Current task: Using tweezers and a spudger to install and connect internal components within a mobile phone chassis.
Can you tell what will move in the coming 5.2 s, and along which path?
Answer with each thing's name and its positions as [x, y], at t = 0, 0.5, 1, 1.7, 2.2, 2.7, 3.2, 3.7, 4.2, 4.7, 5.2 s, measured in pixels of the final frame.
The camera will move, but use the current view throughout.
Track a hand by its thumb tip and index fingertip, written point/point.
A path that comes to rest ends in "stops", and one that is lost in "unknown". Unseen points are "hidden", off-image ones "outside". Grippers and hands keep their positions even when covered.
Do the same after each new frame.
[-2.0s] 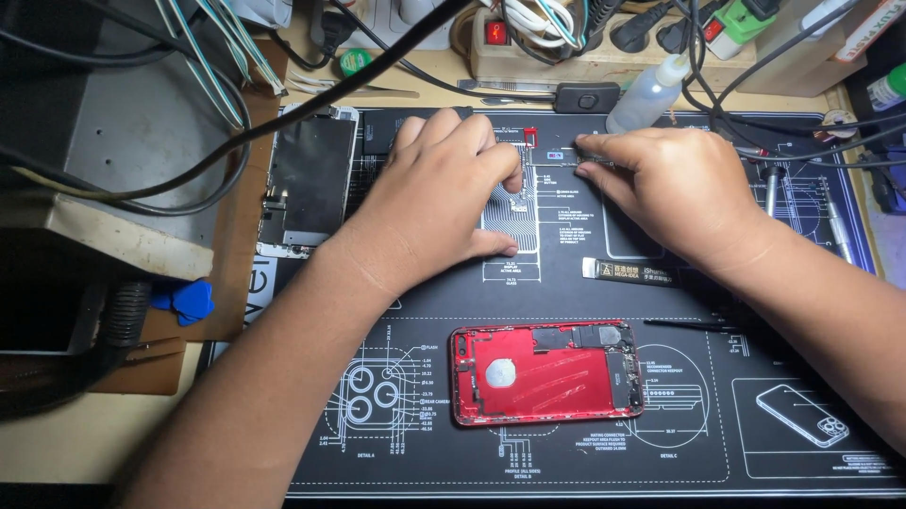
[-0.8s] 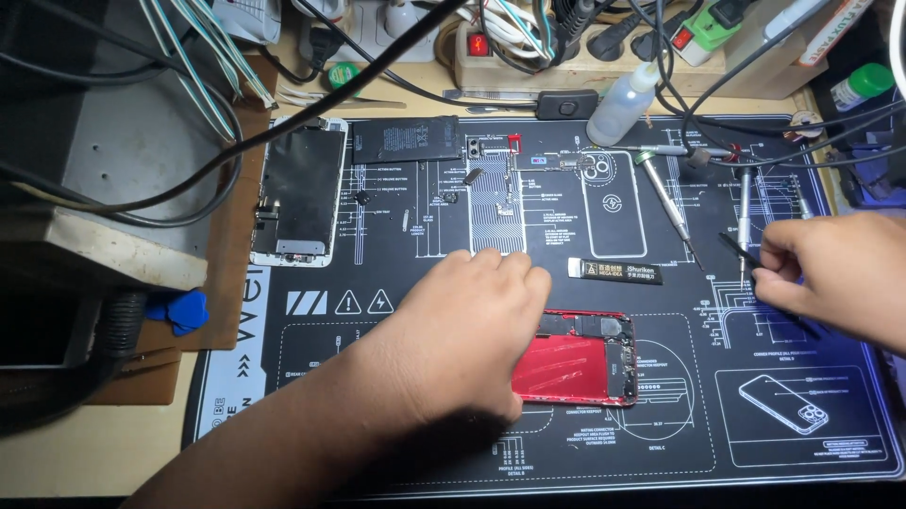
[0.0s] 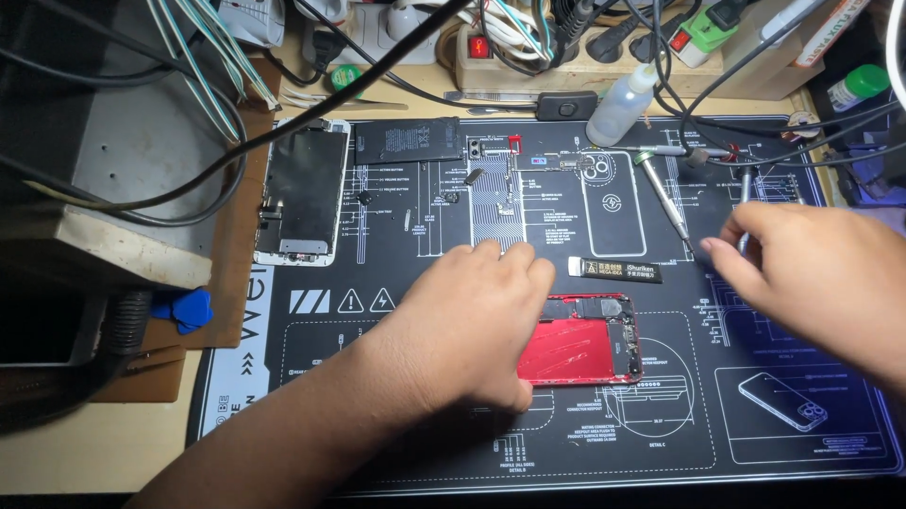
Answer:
black tweezers: hidden hidden hidden [805, 295] [802, 291] [799, 286] [794, 280] [797, 267] [802, 256] [778, 228] [778, 228]
green-capped silver screwdriver: [667, 205] [627, 208] [661, 213] [789, 208] stops
flat black labeled pry tool: [616, 270] [616, 270] [616, 270] [616, 270] [616, 270] [620, 254] [673, 222] stops
right hand: [716, 247]/[745, 257] [623, 252]/[631, 232] [678, 236]/[693, 230] [804, 224]/[832, 257] [730, 230]/[754, 235] [643, 281]/[654, 261] [785, 282]/[821, 281] [809, 299]/[843, 305] [815, 272]/[841, 265] [753, 268]/[767, 270] [690, 209]/[678, 173]

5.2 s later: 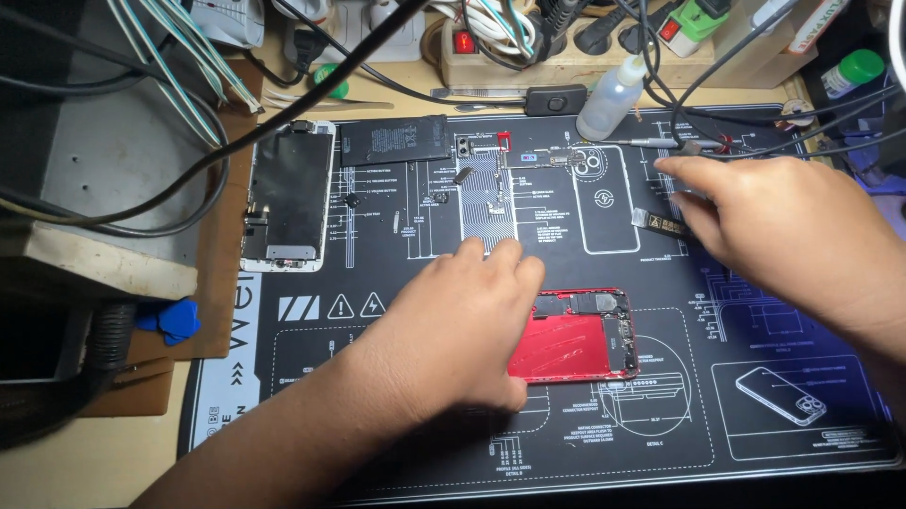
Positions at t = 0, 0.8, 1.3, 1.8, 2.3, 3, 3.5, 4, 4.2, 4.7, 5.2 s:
red phone chassis: [545, 336] [541, 329] [542, 329] [542, 329] [543, 328] [547, 322] [555, 302] [551, 289] stops
red-capped silver screwdriver: [664, 143] [667, 145] [668, 160] [670, 191] [674, 203] [665, 207] [658, 216] [601, 277] [571, 298] [565, 303] [564, 305]
left hand: [517, 396]/[514, 300] [478, 401]/[485, 296] [438, 278]/[445, 290] [430, 282]/[440, 301] [490, 277]/[484, 282] [483, 287]/[495, 279] [487, 285]/[488, 282] [489, 275]/[484, 292] [478, 274]/[478, 294] [482, 288]/[491, 297] [479, 288]/[490, 299]
right hand: [684, 206]/[672, 170] [693, 157]/[682, 142] [693, 164]/[694, 161] [685, 196]/[692, 193] [684, 212]/[685, 201] [686, 215]/[677, 199] [678, 226]/[668, 215] [610, 296]/[603, 270] [591, 323]/[571, 292] [592, 323]/[556, 291] [589, 328]/[557, 293]

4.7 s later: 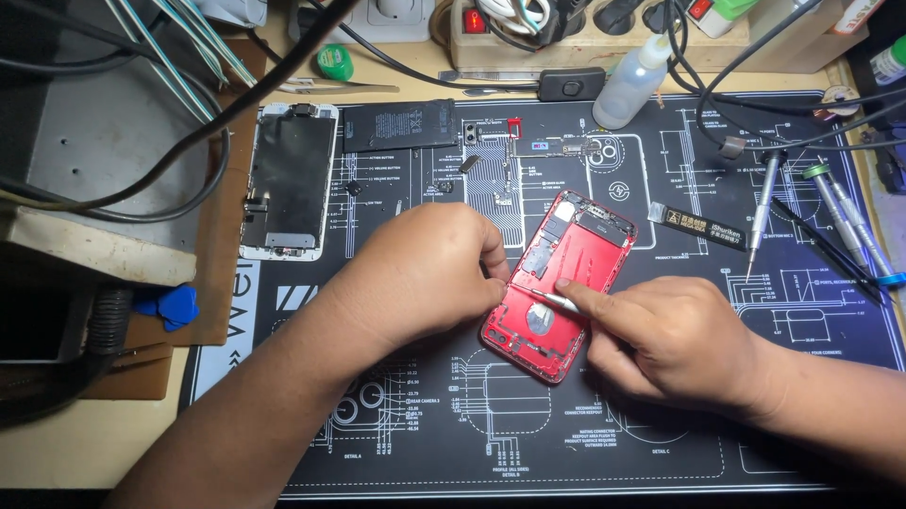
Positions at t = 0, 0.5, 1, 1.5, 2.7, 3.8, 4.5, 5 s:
right hand: [601, 325]/[563, 290] [597, 329]/[565, 291] [595, 330]/[564, 289] [577, 334]/[556, 298] [575, 325]/[555, 300] [572, 321]/[559, 297] [578, 326]/[561, 293] [583, 325]/[561, 293]

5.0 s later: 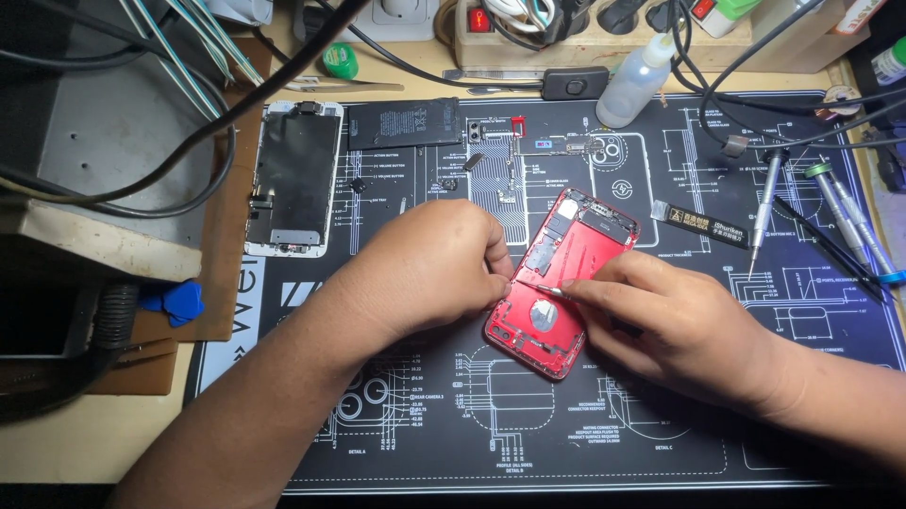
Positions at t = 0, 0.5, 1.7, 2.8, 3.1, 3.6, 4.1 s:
red-capped silver screwdriver: [569, 294] [570, 294] [571, 293] [554, 245] [550, 247] [551, 245] [569, 239]
left hand: [488, 282]/[499, 291] [488, 283]/[500, 292] [491, 278]/[496, 291] [448, 230]/[463, 224] [455, 221]/[475, 229] [482, 224]/[482, 230] [453, 197]/[448, 204]
right hand: [586, 322]/[564, 290] [584, 320]/[564, 291] [585, 317]/[566, 290] [572, 263]/[548, 235] [558, 257]/[539, 233] [559, 256]/[540, 232] [580, 257]/[563, 225]

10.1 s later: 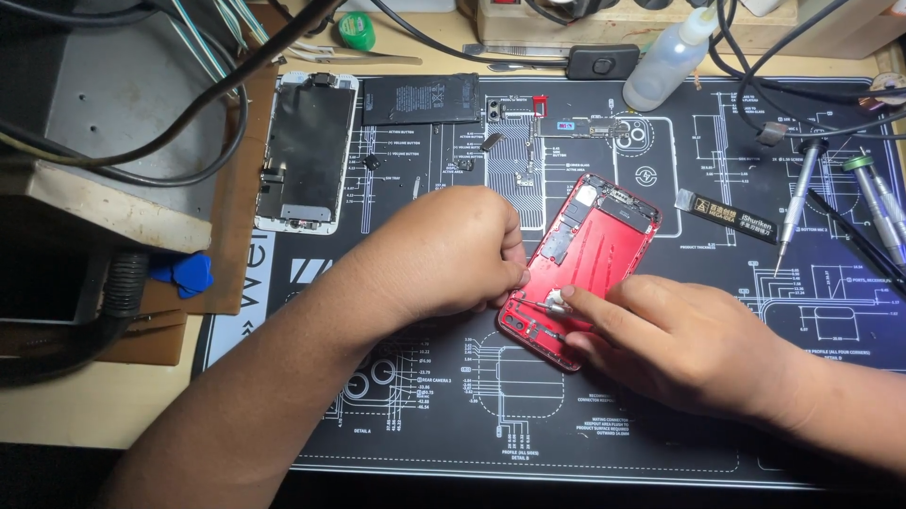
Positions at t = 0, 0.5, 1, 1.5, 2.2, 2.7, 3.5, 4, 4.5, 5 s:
red-capped silver screwdriver: [572, 311] [572, 312] [572, 310] [573, 311] [573, 311] [572, 311] [573, 312] [570, 314] [570, 315] [584, 288]
left hand: [503, 273]/[503, 292] [501, 274]/[502, 293] [503, 273]/[502, 292] [501, 272]/[503, 291] [500, 270]/[503, 291] [501, 272]/[502, 290] [502, 273]/[504, 291] [503, 274]/[503, 292] [501, 270]/[505, 290] [498, 238]/[493, 269]
right hand: [585, 337]/[570, 297] [595, 333]/[570, 299] [601, 332]/[570, 302] [602, 333]/[569, 303] [603, 330]/[570, 301] [604, 331]/[571, 302] [595, 336]/[573, 297] [596, 336]/[570, 297] [600, 335]/[573, 305] [598, 315]/[582, 284]

